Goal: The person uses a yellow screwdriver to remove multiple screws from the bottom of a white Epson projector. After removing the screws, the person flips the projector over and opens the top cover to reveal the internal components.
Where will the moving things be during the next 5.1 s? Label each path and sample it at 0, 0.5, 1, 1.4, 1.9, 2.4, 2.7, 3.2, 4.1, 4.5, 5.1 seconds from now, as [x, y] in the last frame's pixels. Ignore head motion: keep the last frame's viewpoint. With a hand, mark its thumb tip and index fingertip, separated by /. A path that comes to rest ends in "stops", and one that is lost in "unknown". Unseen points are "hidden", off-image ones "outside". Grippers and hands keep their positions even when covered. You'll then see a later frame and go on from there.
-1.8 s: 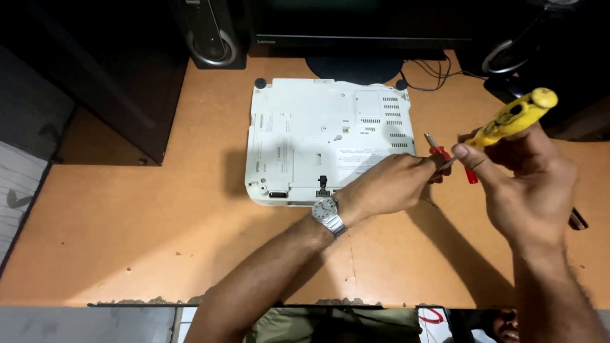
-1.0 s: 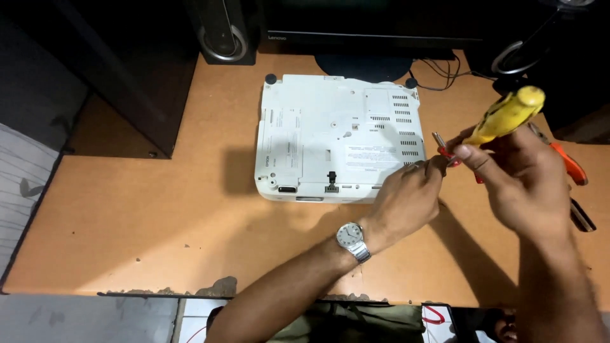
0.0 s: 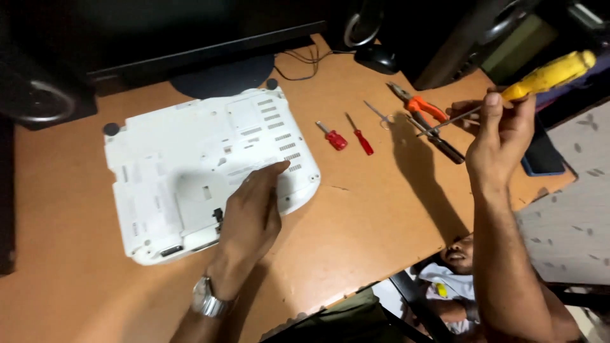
yellow screwdriver: [515, 92] [482, 109] [489, 97] [431, 69] [336, 56] [308, 61] [274, 73] [248, 101] [239, 144] [236, 155] [235, 154]
left hand: [267, 196]/[284, 165] [267, 193]/[285, 170] [267, 194]/[287, 172] [278, 185]/[279, 170] [260, 174]/[244, 152] [242, 168]/[245, 166] [235, 169]/[237, 167] [249, 190]/[249, 186] [248, 203]/[245, 205] [250, 209]/[246, 209] [249, 208]/[244, 211]
right hand: [493, 93]/[494, 93] [467, 110]/[464, 105] [474, 100]/[469, 95] [412, 76]/[405, 73] [319, 71]/[310, 66] [292, 76]/[285, 68] [261, 99]/[243, 84] [235, 133]/[228, 119] [225, 168]/[225, 132] [224, 184]/[217, 147] [224, 181]/[219, 144]

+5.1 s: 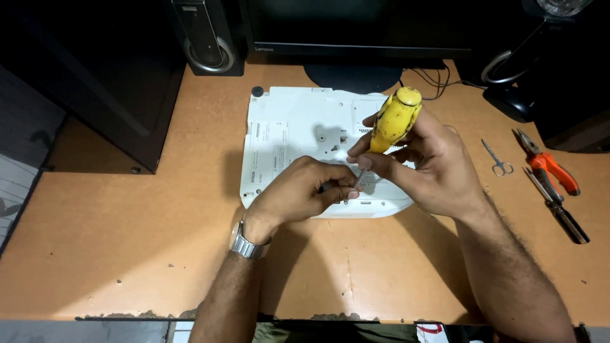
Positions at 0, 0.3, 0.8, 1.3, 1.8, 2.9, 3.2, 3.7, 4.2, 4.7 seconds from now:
yellow screwdriver: [381, 141] [381, 143] [373, 143] [373, 150] [378, 155] [372, 153] [377, 165] [373, 159] [379, 151] [499, 83]
left hand: [358, 194]/[349, 196] [357, 194]/[345, 196] [354, 191]/[357, 195] [362, 193]/[366, 190] [370, 206]/[361, 194] [354, 191]/[364, 187] [359, 196]/[362, 189] [357, 197]/[364, 186] [359, 194]/[359, 190] [320, 152]/[324, 150]
right hand: [362, 161]/[369, 128] [357, 164]/[378, 135] [371, 154]/[394, 90] [378, 165]/[397, 113] [363, 178]/[396, 117] [373, 169]/[383, 122] [359, 190]/[379, 137] [360, 177]/[381, 132] [369, 172]/[385, 119] [470, 82]/[561, 7]

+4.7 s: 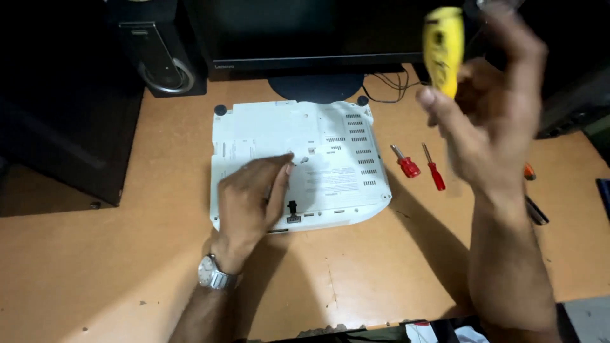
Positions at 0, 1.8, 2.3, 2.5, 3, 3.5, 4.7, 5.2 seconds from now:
yellow screwdriver: [445, 88] [407, 155] stops
white Epson projector: [298, 165] [298, 165] [298, 165] [298, 165] [299, 165] [298, 164] [302, 158] [309, 152]
right hand: [420, 87]/[488, 15] [355, 160]/[371, 129] [345, 172]/[359, 136] [339, 185]/[329, 179] [336, 186]/[371, 127] [372, 144]/[363, 140] [377, 165]/[390, 120] [383, 150]/[388, 114]

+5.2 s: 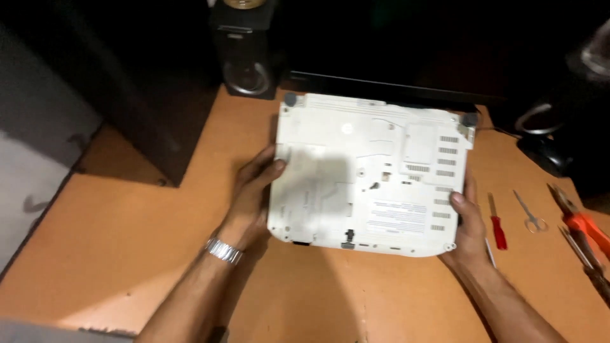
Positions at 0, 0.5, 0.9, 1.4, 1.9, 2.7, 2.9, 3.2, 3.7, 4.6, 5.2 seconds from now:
left hand: [289, 164]/[285, 143] [277, 170]/[288, 138] [293, 209]/[279, 137] [276, 166]/[283, 139] [272, 160]/[279, 133] [313, 170]/[277, 102] [309, 165]/[278, 100] [308, 166]/[279, 101] [300, 170]/[271, 108] [302, 175]/[274, 104] [299, 170]/[271, 104]
right hand: [455, 195]/[463, 157] [444, 203]/[450, 157] [447, 200]/[445, 156] [443, 204]/[439, 161] [441, 205]/[434, 164] [439, 208]/[466, 154] [443, 204]/[465, 153] [445, 198]/[468, 151] [457, 163]/[458, 154] [413, 130]/[474, 129] [425, 165]/[483, 133]

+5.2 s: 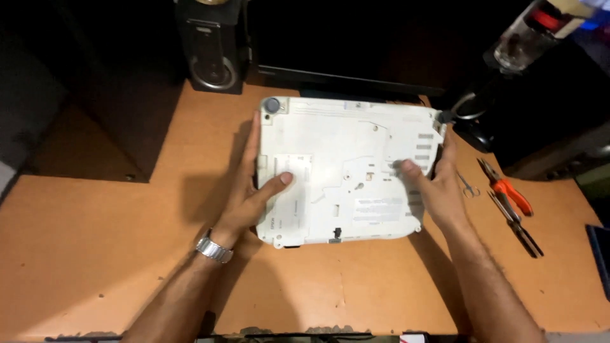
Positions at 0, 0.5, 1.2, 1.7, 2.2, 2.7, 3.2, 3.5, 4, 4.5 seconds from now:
white Epson projector: [345, 171] [345, 173] [351, 169] [358, 159] [354, 177] [353, 168] [355, 166] [355, 160] [356, 164] [345, 171]
left hand: [290, 172]/[254, 108] [303, 175]/[260, 110] [296, 176]/[250, 107] [168, 189]/[229, 100] [213, 141]/[246, 106] [244, 149]/[275, 143] [259, 155]/[270, 133] [251, 144]/[256, 114] [253, 145]/[265, 119] [275, 158]/[258, 113]
right hand: [402, 157]/[444, 126] [385, 202]/[433, 163] [406, 203]/[410, 168] [403, 200]/[410, 174] [410, 192]/[413, 166] [402, 200]/[400, 181] [391, 195]/[384, 178] [387, 193]/[377, 177] [410, 171]/[394, 155] [422, 167]/[402, 143]

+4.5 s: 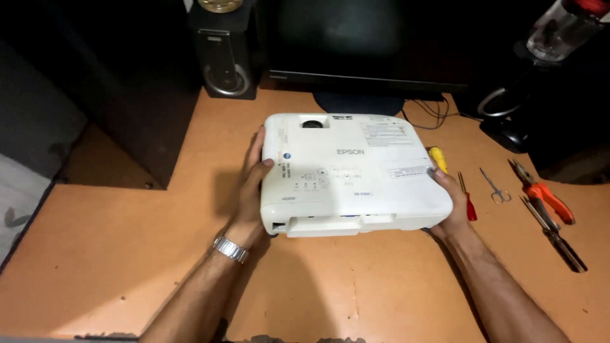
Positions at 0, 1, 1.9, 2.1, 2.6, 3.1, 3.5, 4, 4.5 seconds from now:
left hand: [274, 156]/[263, 118] [280, 167]/[269, 124] [309, 173]/[308, 136] [342, 190]/[349, 160] [314, 156]/[297, 123] [296, 141]/[280, 111] [283, 124]/[283, 113] [297, 143]/[282, 114] [283, 128]/[281, 113]
right hand: [436, 168]/[416, 145] [427, 177]/[414, 147] [411, 189]/[416, 151] [352, 201]/[346, 167] [378, 155]/[389, 125] [384, 144]/[396, 117] [395, 129]/[397, 117] [388, 136]/[397, 117] [410, 126]/[398, 117]

